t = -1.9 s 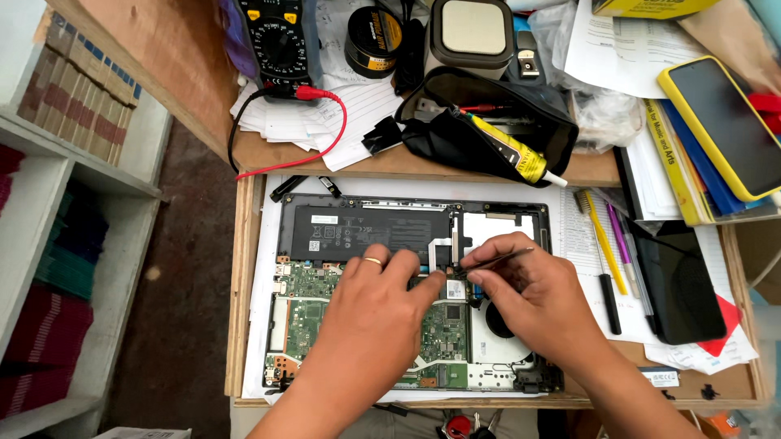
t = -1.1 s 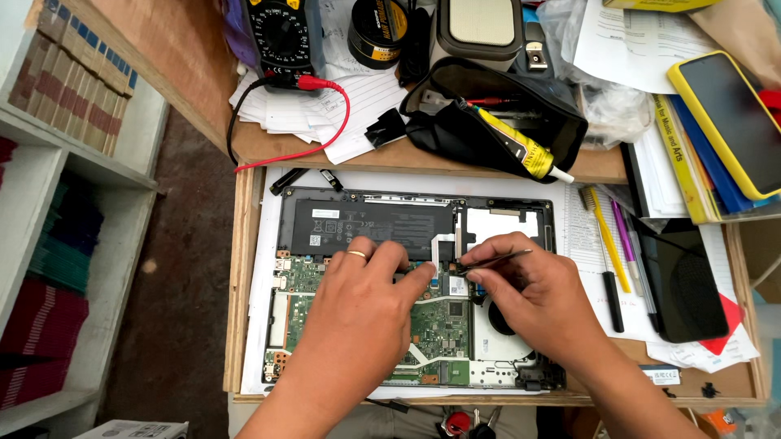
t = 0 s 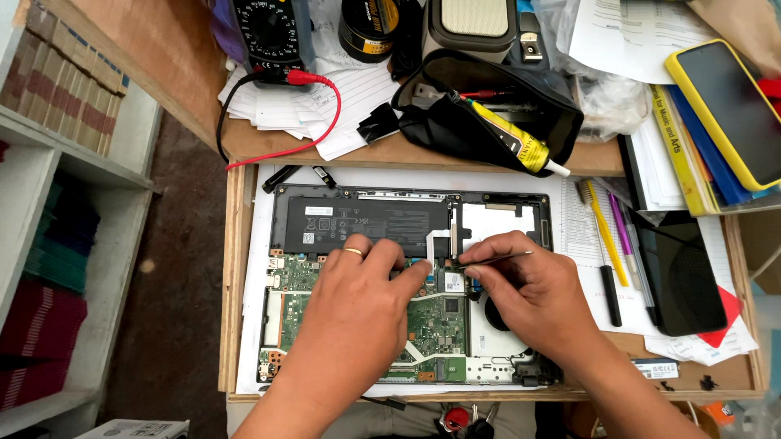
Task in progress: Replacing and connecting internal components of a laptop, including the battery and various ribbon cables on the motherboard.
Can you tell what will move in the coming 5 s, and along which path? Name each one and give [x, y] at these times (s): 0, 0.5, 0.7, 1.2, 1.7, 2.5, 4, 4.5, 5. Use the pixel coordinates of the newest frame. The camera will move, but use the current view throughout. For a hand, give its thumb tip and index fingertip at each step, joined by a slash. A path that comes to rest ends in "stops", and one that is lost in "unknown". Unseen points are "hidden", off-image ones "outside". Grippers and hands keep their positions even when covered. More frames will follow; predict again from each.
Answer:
metal tweezers: [494, 260] [500, 267] [505, 267] [507, 264] [503, 261] [492, 269] [466, 263] stops
left hand: [393, 293]/[424, 266] [421, 280]/[429, 272] [439, 272]/[440, 274] [448, 269]/[446, 276] [447, 270]/[445, 277] [427, 269]/[435, 268] [410, 281]/[405, 291] [410, 282]/[403, 294] [411, 283]/[403, 297]
right hand: [472, 271]/[471, 260] [475, 275]/[476, 265] [480, 275]/[480, 266] [480, 275]/[481, 263] [478, 273]/[478, 262] [472, 276]/[471, 264] [459, 273]/[457, 262] stops

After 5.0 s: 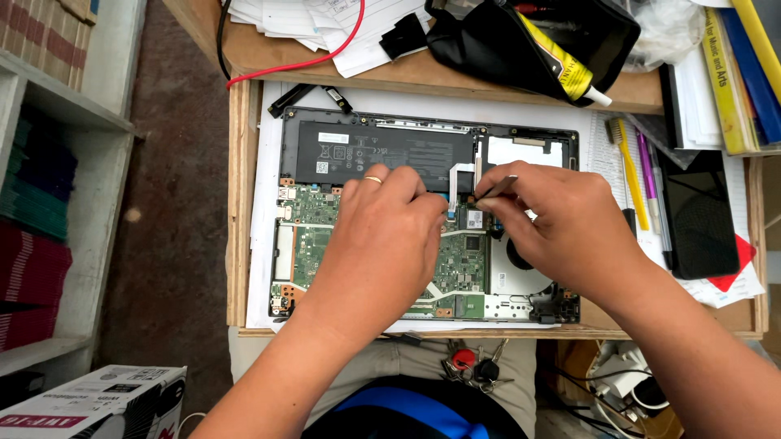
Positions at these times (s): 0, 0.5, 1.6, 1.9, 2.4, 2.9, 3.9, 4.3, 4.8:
metal tweezers: [494, 190] [494, 189] [501, 184] [505, 185] [510, 183] [550, 166] [576, 183] [493, 181] [502, 171]
left hand: [437, 214]/[427, 229] [438, 214]/[429, 227] [420, 210]/[449, 218] [417, 204]/[468, 211] [427, 196]/[473, 212] [438, 194]/[468, 211] [443, 189]/[444, 178] [299, 204]/[295, 183] [278, 219]/[275, 185]
right hand: [486, 202]/[484, 192] [485, 203]/[482, 195] [490, 203]/[490, 189] [492, 204]/[493, 193] [495, 205]/[495, 191] [520, 188]/[526, 173] [547, 198]/[541, 192] [488, 206]/[513, 215] [482, 209]/[504, 208]

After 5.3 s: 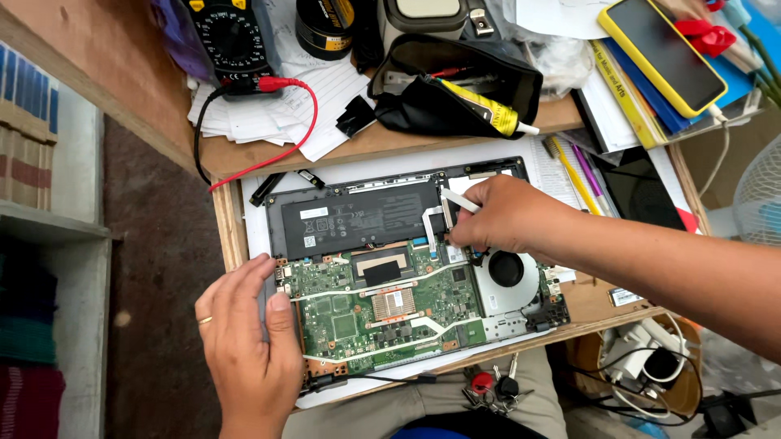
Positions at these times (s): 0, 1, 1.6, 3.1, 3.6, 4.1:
metal tweezers: [461, 201] [480, 211] [495, 233] [571, 205] [611, 218] [608, 229]
left hand: [273, 297]/[273, 266] [282, 298]/[272, 269] [291, 284]/[279, 260] [543, 354]/[514, 319] unknown
right hand: [457, 240]/[465, 235] [464, 231]/[464, 238] [477, 242]/[449, 238] [562, 220]/[531, 197] [603, 232]/[587, 198] [612, 239]/[608, 217]

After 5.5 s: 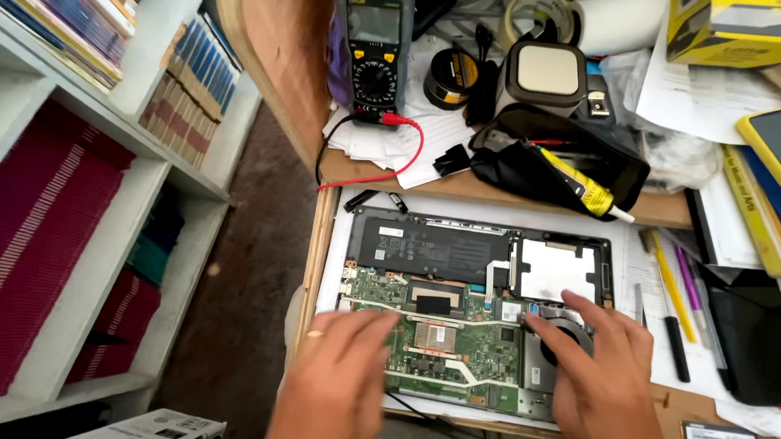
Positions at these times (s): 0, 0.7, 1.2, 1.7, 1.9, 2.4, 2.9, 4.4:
black display cable with connector: [412, 409] [390, 398] [391, 409] [386, 403] [391, 388] [390, 387] [398, 388] [431, 396]
left hand: [389, 352]/[397, 314] [311, 404]/[314, 388] [362, 402]/[360, 394] [355, 400]/[369, 397] [352, 404]/[372, 402] [358, 413]/[374, 399] [359, 420]/[380, 400] [430, 396]/[428, 406]
right hand: [587, 347]/[534, 319] outside/[446, 420] [450, 414]/[454, 413] [468, 413]/[422, 396] [452, 399]/[421, 390] [465, 422]/[430, 393] [464, 422]/[431, 397] [459, 409]/[465, 394]

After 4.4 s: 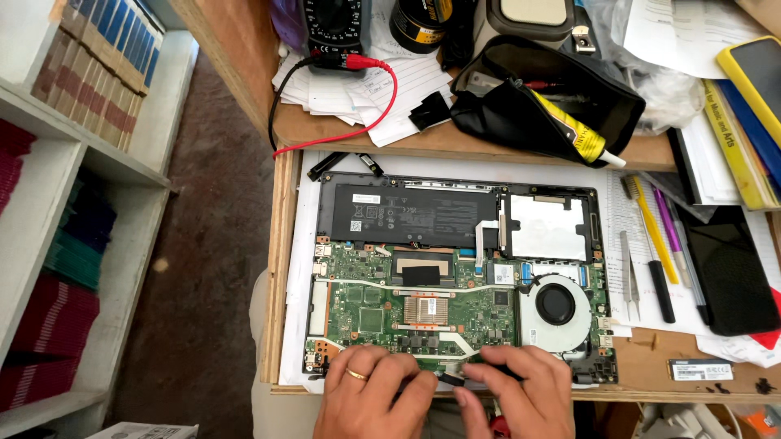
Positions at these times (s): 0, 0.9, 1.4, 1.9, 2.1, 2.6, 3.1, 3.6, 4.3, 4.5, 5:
left hand: [431, 374]/[430, 385] [434, 371]/[444, 378] [436, 378]/[443, 380] [444, 387]/[444, 381] [442, 377]/[446, 378] [451, 382]/[444, 375] [442, 373]/[439, 373] [439, 364]/[439, 371] [414, 388]/[422, 379] [420, 380]/[427, 382] [410, 367]/[420, 371]
right hand: [461, 382]/[464, 366] [464, 386]/[464, 383] [465, 382]/[467, 375] [463, 379]/[463, 373] [453, 382]/[457, 372] [458, 369]/[460, 373] [457, 374]/[458, 371] [451, 364]/[452, 363] [453, 383]/[452, 363] [461, 371]/[453, 367] [458, 369]/[453, 367]

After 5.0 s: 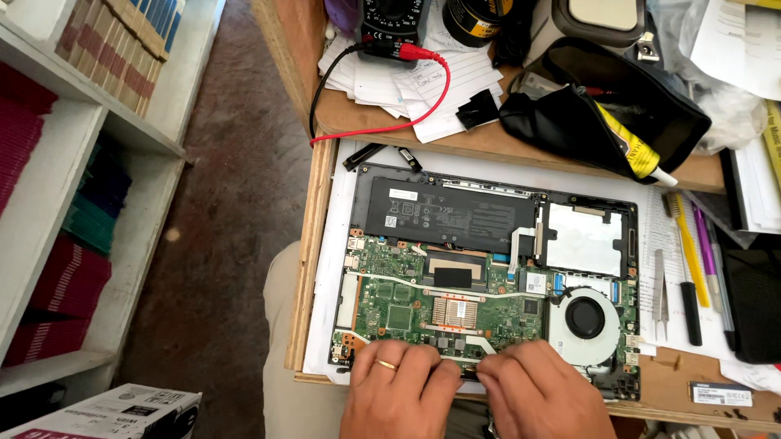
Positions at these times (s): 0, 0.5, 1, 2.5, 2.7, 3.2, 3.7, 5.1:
black display cable with connector: [467, 373] [468, 373] [469, 371] [481, 366] [479, 368] [475, 366] [476, 370] [487, 375]
left hand: [442, 367]/[451, 371] [449, 367]/[453, 375] [464, 373]/[453, 372] [474, 369]/[470, 366] [474, 363]/[475, 360] [460, 373]/[455, 383] [473, 367]/[455, 379] [472, 373]/[471, 375]
right hand: [488, 372]/[482, 369] [482, 374]/[482, 371] [482, 370]/[483, 370] [494, 378]/[493, 364] [507, 390]/[493, 370] [488, 374]/[507, 387] [488, 377]/[486, 369] [502, 382]/[499, 357]

